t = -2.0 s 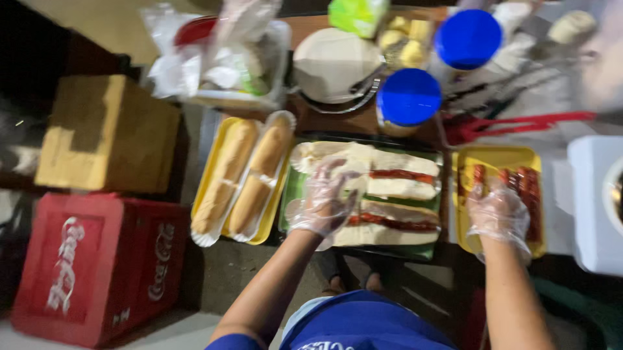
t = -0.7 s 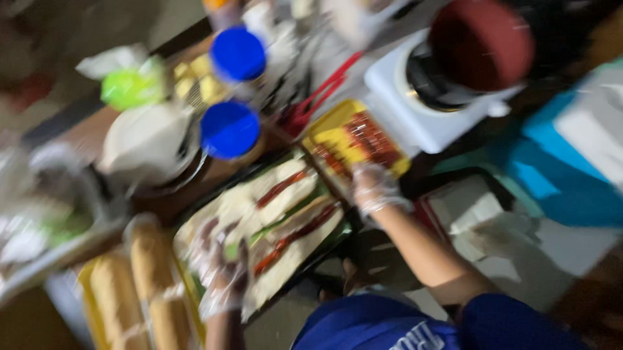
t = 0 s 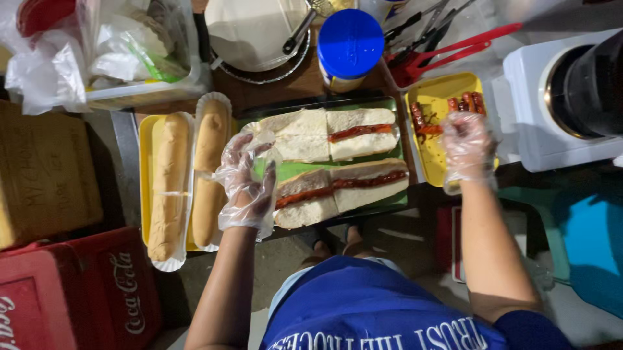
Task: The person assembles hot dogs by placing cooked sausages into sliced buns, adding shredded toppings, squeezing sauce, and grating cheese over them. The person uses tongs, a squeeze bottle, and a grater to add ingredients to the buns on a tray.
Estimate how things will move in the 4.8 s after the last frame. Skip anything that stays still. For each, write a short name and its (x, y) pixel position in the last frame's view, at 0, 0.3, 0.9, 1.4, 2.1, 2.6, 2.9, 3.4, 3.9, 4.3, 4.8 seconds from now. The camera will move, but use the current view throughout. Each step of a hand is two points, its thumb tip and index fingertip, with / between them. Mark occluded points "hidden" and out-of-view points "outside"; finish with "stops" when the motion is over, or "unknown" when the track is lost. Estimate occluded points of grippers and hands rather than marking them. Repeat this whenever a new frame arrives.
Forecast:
glazed red sausage: (431, 129) (480, 94) (288, 131) (297, 137) (292, 146) stops
clear plastic glove: hidden hidden hidden hidden hidden hidden hidden hidden hidden (403, 168) (334, 155)
left hand: (270, 167)/(268, 146) (259, 161)/(252, 143) (282, 144)/(280, 137) (272, 146)/(270, 131) (300, 138)/(285, 110) (319, 98)/(317, 97) (304, 91)/(293, 92) (338, 117)/(326, 131) (293, 102)/(297, 125) (328, 97)/(342, 101) (252, 96)/(266, 104)
right hand: (444, 124)/(451, 121) (470, 97)/(477, 97) (313, 118)/(317, 113) (332, 138)/(330, 131) (394, 99)/(337, 82) (407, 104)/(344, 92) (400, 121)/(338, 110) (392, 140)/(343, 140) (433, 157)/(378, 148) (422, 135)/(382, 103) (371, 198)/(353, 153)

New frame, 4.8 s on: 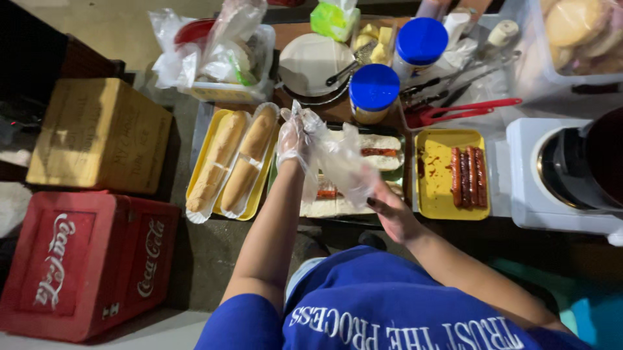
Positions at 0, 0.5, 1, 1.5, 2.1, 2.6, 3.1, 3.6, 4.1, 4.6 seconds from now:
plastic jar of shredded slaw: (372, 102) (372, 102) (372, 102) (368, 106) (364, 98) (326, 126) (338, 130) (321, 133) stops
blue jar lid: (374, 87) (374, 87) (374, 87) (369, 89) (370, 79) (333, 98) (352, 106) (324, 103) (322, 108) (315, 76)
clear plastic glove: (341, 158) (457, 86) (447, 79) stops
left hand: (298, 115)/(308, 125) (289, 118)/(299, 110) (271, 121)/(280, 111) (257, 148)/(269, 133) (292, 131)/(299, 123) (303, 132)/(342, 121) (307, 136)/(345, 115) (292, 140)/(335, 120) (287, 137)/(329, 113) (282, 146)/(314, 125)
right hand: (366, 206)/(362, 171) (483, 96)/(483, 88) (393, 92)/(419, 60) (359, 118)/(379, 70) (357, 110)/(372, 60) (352, 150)/(306, 91) (342, 144)/(346, 64) (306, 144)/(296, 49) (355, 159)/(299, 173) (328, 124)/(290, 37)

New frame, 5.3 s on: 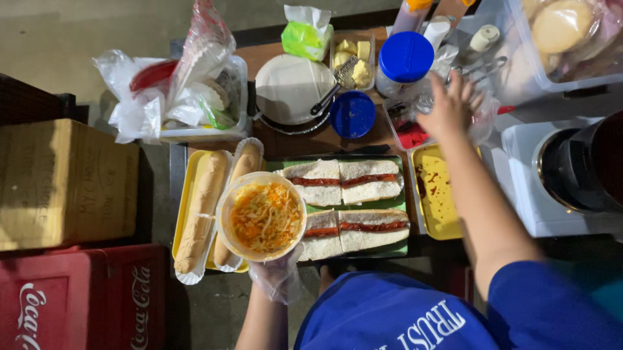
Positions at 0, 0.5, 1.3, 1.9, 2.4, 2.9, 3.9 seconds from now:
plastic jar of shredded slaw: (262, 219) (255, 227) (262, 237) (277, 229) (312, 217) (325, 197) (346, 219)
black-tipped metal tongs: (462, 78) (462, 78) (462, 78) (508, 70) (482, 118) (358, 243) (351, 273)
clear plastic glove: (458, 109) (360, 98) (370, 125) stops
left hand: (247, 236)/(251, 197) (249, 249)/(251, 211) (260, 260)/(259, 223) (267, 247)/(266, 209) (262, 233)/(297, 192) (275, 211)/(301, 176) (287, 219)/(326, 181)
right hand: (418, 116)/(433, 77) (369, 109)/(361, 105) (465, 71)/(449, 53) (554, 26)/(535, 8) (484, 112)/(449, 93) (445, 203)/(408, 172) (428, 229)/(412, 189)

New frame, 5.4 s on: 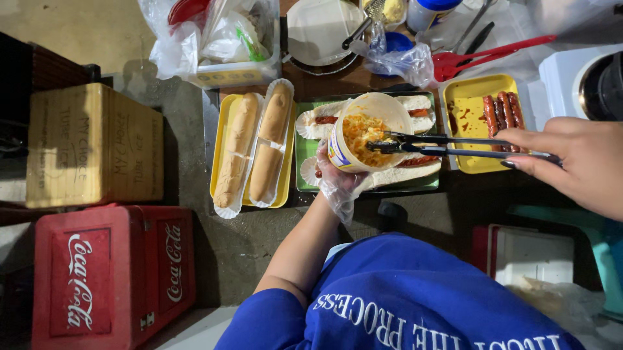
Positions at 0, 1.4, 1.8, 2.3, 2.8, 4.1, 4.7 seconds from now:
plastic jar of shredded slaw: (370, 133) (319, 182) (319, 182) (316, 184) (313, 182) (352, 173) (318, 166)
black-tipped metal tongs: (458, 146) (431, 153) (464, 151) (440, 152) (466, 154) (397, 177) (401, 142)
left hand: (325, 140)/(355, 127) (292, 213)/(305, 175) (291, 211)/(304, 175) (288, 215)/(303, 174) (289, 219)/(301, 174) (312, 191)/(327, 153) (282, 187)/(301, 156)
right hand: (516, 164)/(501, 137) (469, 162)/(460, 146) (506, 162)/(498, 142) (478, 163)/(472, 146) (505, 167)/(497, 148) (440, 174)/(420, 157) (454, 148)/(441, 131)

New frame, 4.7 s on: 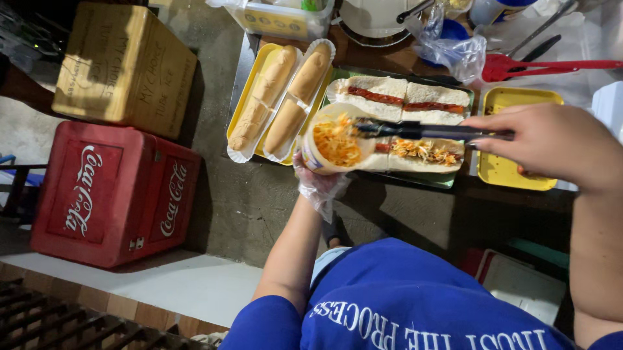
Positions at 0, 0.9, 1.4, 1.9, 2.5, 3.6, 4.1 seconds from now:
plastic jar of shredded slaw: (337, 139) (305, 139) (299, 140) (298, 139) (301, 139) (361, 122) (350, 102)
black-tipped metal tongs: (428, 131) (421, 153) (402, 155) (406, 149) (403, 155) (414, 130) (440, 96)
left hand: (296, 150)/(323, 125) (267, 149)/(292, 128) (261, 150)/(287, 128) (259, 149)/(286, 125) (260, 147)/(289, 123) (315, 121)/(344, 102) (305, 112)/(332, 81)
right hand: (480, 149)/(472, 131) (455, 174)/(452, 152) (440, 172)/(435, 156) (442, 169)/(439, 151) (438, 172)/(432, 154) (451, 140)/(446, 124) (497, 104)/(487, 85)

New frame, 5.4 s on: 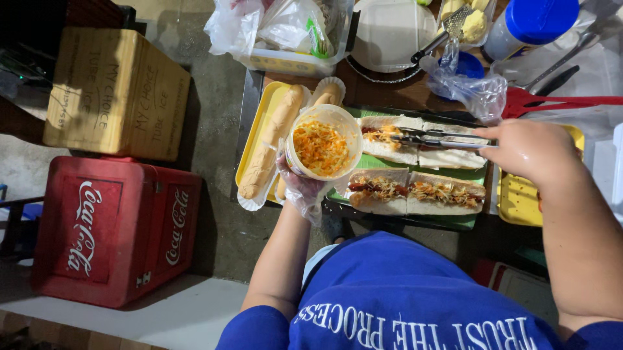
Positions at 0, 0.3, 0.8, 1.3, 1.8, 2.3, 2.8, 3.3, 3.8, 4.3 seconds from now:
plastic jar of shredded slaw: (323, 143) (323, 143) (320, 145) (322, 145) (334, 143) (357, 139) (394, 137) (386, 130) (368, 131) (369, 133)
black-tipped metal tongs: (443, 139) (457, 143) (441, 138) (490, 143) (529, 150) (508, 135) (470, 140) (478, 137) (483, 150) (514, 153)
left hand: (279, 152)/(306, 125) (279, 151)/(305, 126) (280, 156)/(303, 130) (281, 156)/(305, 129) (291, 155)/(317, 127) (308, 151)/(334, 112) (355, 133)/(373, 94) (343, 128)/(362, 94) (321, 137)/(343, 103) (322, 140)/(344, 102)
right hand: (485, 152)/(476, 135) (494, 158)/(487, 139) (478, 149)/(466, 135) (534, 154)/(524, 141) (574, 165)/(562, 147) (563, 158)/(557, 129) (517, 153)/(500, 128) (541, 153)/(527, 136) (526, 166)/(516, 149) (557, 167)/(550, 149)

